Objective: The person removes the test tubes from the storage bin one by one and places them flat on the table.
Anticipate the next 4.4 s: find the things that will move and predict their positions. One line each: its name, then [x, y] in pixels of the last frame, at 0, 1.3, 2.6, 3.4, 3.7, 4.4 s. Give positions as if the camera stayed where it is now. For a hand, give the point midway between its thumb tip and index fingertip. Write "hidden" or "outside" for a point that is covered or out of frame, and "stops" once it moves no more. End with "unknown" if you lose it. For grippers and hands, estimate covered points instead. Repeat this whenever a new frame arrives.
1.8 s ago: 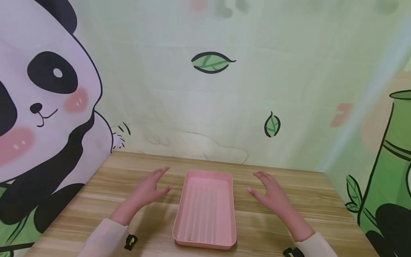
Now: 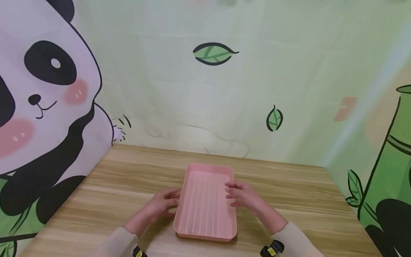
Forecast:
right hand: [222, 182] [213, 184] [210, 192] [209, 196] [212, 192] [213, 191]

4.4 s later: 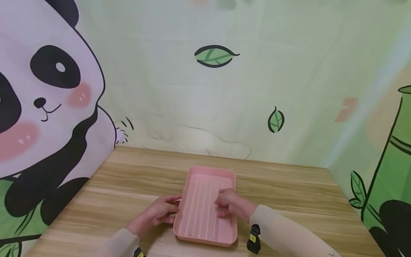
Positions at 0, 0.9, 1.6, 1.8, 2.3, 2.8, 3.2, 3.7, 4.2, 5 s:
clear test tube: [217, 211] [220, 207] [227, 199] [230, 196] [240, 191] [246, 191] [247, 195] [247, 201] [245, 205] [243, 207]
right hand: [215, 192] [215, 182] [221, 176] [224, 174] [235, 171] [240, 172] [241, 176] [240, 182] [239, 185] [237, 189]

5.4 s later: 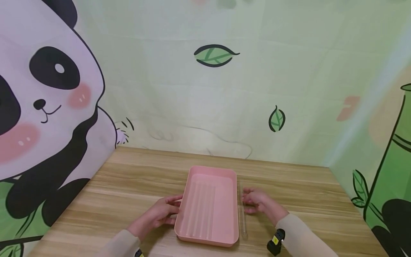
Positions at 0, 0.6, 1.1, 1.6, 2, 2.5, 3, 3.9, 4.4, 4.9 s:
right hand: [238, 190] [236, 190] [235, 191] [236, 189] [239, 184] [239, 178] [233, 176] [218, 179] [213, 184] [210, 186]

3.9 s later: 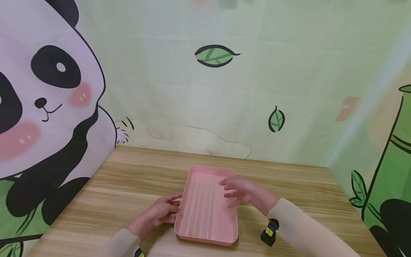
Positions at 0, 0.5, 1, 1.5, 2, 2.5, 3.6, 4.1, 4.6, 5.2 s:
clear test tube: [211, 211] [211, 211] [211, 211] [211, 211] [211, 211] [210, 210] [211, 211] [212, 210] [218, 208] [223, 203]
right hand: [218, 179] [213, 183] [210, 185] [208, 188] [210, 191] [209, 193] [211, 192] [211, 190] [214, 183] [218, 178]

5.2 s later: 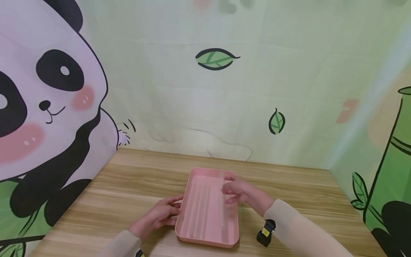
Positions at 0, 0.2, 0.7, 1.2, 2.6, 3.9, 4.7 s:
clear test tube: [223, 204] [225, 202] [232, 194] [241, 191] [251, 200] [246, 208] [244, 208]
right hand: [219, 180] [220, 179] [227, 173] [237, 169] [245, 182] [240, 190] [238, 191]

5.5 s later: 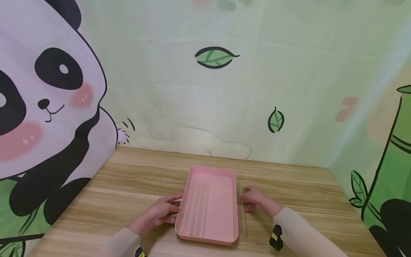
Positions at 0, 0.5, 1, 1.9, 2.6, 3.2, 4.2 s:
right hand: [237, 189] [238, 186] [239, 183] [225, 173] [211, 176] [207, 177] [205, 186]

